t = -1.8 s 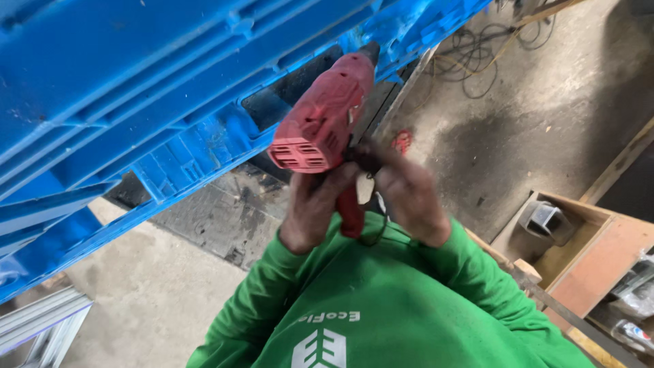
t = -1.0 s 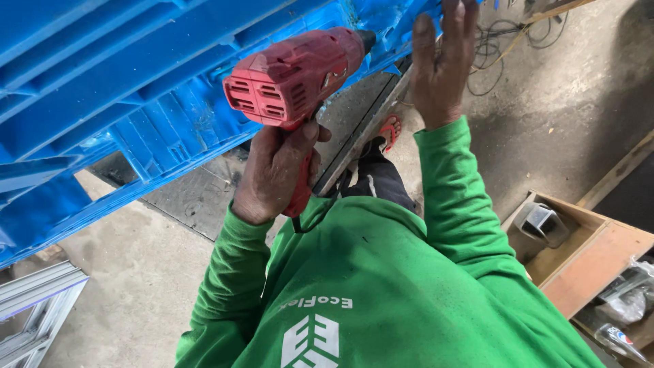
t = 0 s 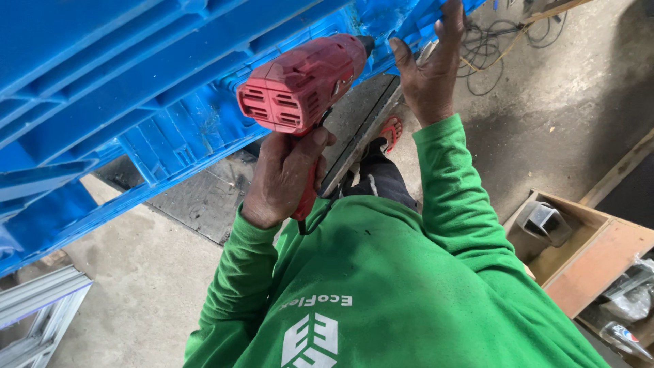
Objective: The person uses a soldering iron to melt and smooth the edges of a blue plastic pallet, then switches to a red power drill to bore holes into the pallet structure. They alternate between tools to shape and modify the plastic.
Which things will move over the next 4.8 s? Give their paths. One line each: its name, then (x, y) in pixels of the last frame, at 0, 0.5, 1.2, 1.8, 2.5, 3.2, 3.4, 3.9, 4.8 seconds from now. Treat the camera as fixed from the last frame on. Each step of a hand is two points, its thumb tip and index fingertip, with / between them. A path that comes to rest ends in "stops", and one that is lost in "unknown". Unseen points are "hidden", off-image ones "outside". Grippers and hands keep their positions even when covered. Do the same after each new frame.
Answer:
left hand: (317, 134)/(327, 142) (322, 132)/(334, 142) (314, 131)/(324, 125) (310, 123)/(317, 114) (314, 126)/(324, 115) (316, 128)/(325, 117) (317, 128)/(325, 119) (317, 128)/(325, 121) (320, 133)/(331, 135)

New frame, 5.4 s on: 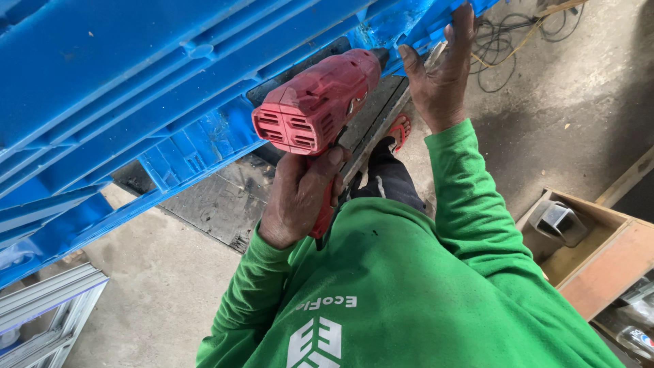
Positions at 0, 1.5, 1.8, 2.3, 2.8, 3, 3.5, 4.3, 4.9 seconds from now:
left hand: (333, 151)/(347, 159) (335, 149)/(348, 158) (335, 149)/(349, 157) (333, 149)/(347, 156) (330, 148)/(345, 153) (330, 149)/(345, 153) (327, 146)/(336, 133) (321, 139)/(328, 126) (321, 137)/(329, 124)

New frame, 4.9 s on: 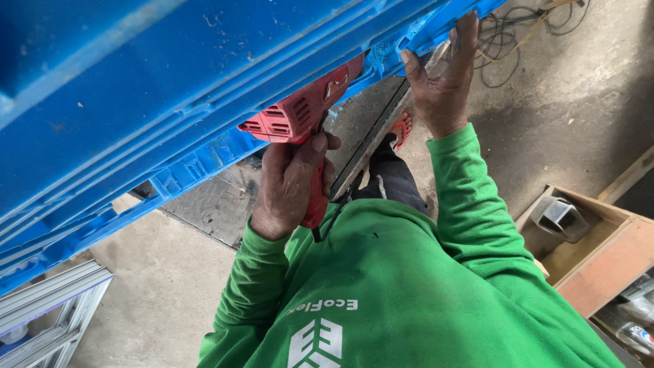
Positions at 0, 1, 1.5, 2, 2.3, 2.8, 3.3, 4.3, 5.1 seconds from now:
red heat gun: (307, 105) (311, 104) (317, 105) (318, 105) (315, 106) (315, 109) (320, 110) (335, 113) (349, 132)
left hand: (316, 139)/(324, 125) (315, 137)/(324, 123) (319, 142)/(328, 128) (318, 142)/(328, 127) (316, 142)/(325, 128) (321, 148)/(332, 132) (326, 153)/(335, 136) (356, 160)/(359, 165) (382, 166)/(385, 167)
right hand: (407, 59)/(465, 20) (410, 58)/(468, 17) (414, 58)/(474, 16) (412, 59)/(473, 17) (412, 62)/(472, 17) (413, 60)/(473, 20) (413, 62)/(472, 21) (409, 63)/(452, 13) (409, 60)/(437, 16)

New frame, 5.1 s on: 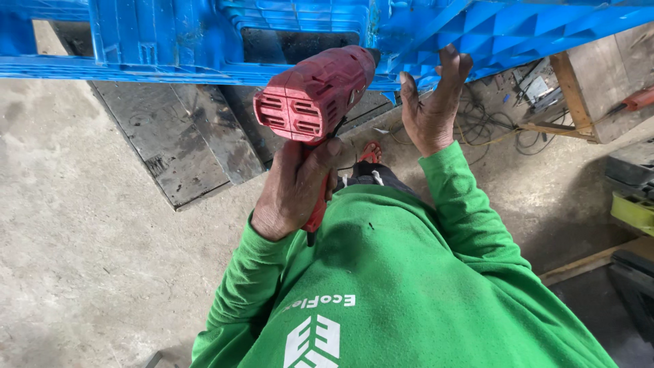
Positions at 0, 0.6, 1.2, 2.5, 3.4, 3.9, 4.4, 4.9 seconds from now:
red heat gun: (317, 94) (294, 83) (286, 71) (284, 59) (282, 54) (284, 61) (289, 73) (290, 72)
left hand: (331, 142)/(334, 148) (298, 130)/(315, 136) (289, 119)/(307, 121) (287, 111)/(304, 106) (283, 103)/(302, 97) (283, 109)/(302, 107) (288, 122)/(306, 126) (290, 122)/(306, 128)
right hand: (404, 76)/(444, 47) (418, 80)/(456, 52) (424, 80)/(462, 55) (421, 84)/(454, 60) stops

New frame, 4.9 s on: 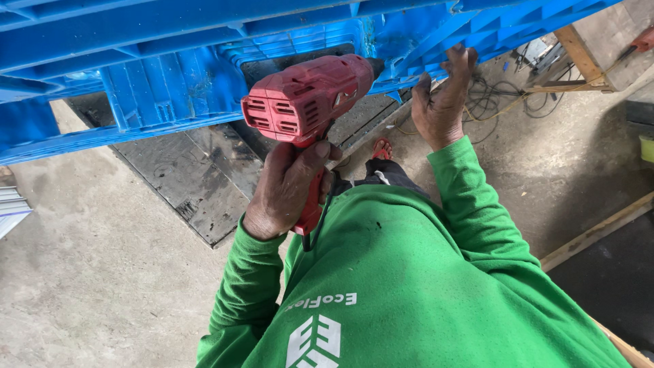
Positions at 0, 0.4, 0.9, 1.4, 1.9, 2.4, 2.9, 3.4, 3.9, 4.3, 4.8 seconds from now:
red heat gun: (309, 98) (311, 99) (319, 104) (336, 109) (333, 109) (302, 98) (303, 99) (297, 92) (303, 80) (315, 76) (332, 79)
left hand: (318, 145)/(332, 147) (321, 146)/(336, 153) (331, 155)/(338, 159) (339, 165)/(342, 171) (334, 163)/(340, 162) (299, 138)/(316, 127) (303, 138)/(317, 126) (301, 136)/(315, 123) (309, 124)/(321, 112) (316, 119)/(329, 109) (337, 128)/(347, 119)
right hand: (426, 77)/(458, 44) (425, 78)/(455, 44) (426, 77)/(458, 44) (428, 78)/(460, 45) (426, 78)/(457, 43) (434, 78)/(464, 46) (435, 80)/(465, 48) (434, 80)/(462, 49) (436, 79)/(469, 47) (444, 76)/(477, 46) (452, 71)/(494, 38)

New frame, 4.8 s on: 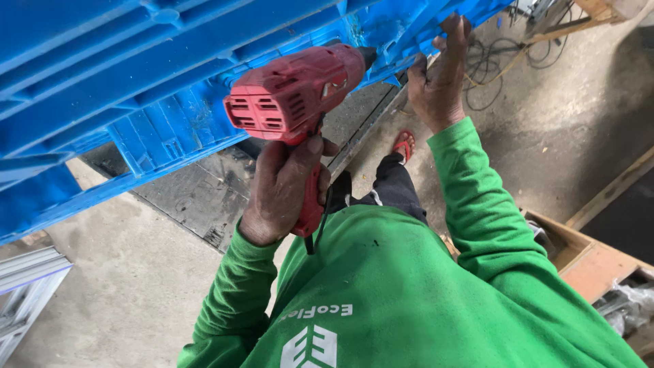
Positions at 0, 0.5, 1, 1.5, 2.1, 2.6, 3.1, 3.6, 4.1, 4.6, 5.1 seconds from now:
red heat gun: (297, 93) (332, 97) (330, 124) (315, 116) (314, 126) (355, 172) (608, 79) outside outside outside outside
left hand: (312, 141)/(322, 127) (355, 141)/(364, 145) (363, 149)/(377, 149) (348, 140)/(354, 134) (344, 150)/(344, 135) (386, 216)/(378, 203) (569, 154)/(565, 130) outside outside outside outside
right hand: (423, 54)/(456, 13) (409, 61)/(409, 18) (401, 64)/(391, 22) (404, 64)/(397, 22) (403, 65)/(396, 25) (448, 112)/(428, 88) (536, 162)/(527, 139) (648, 84)/outside outside outside outside

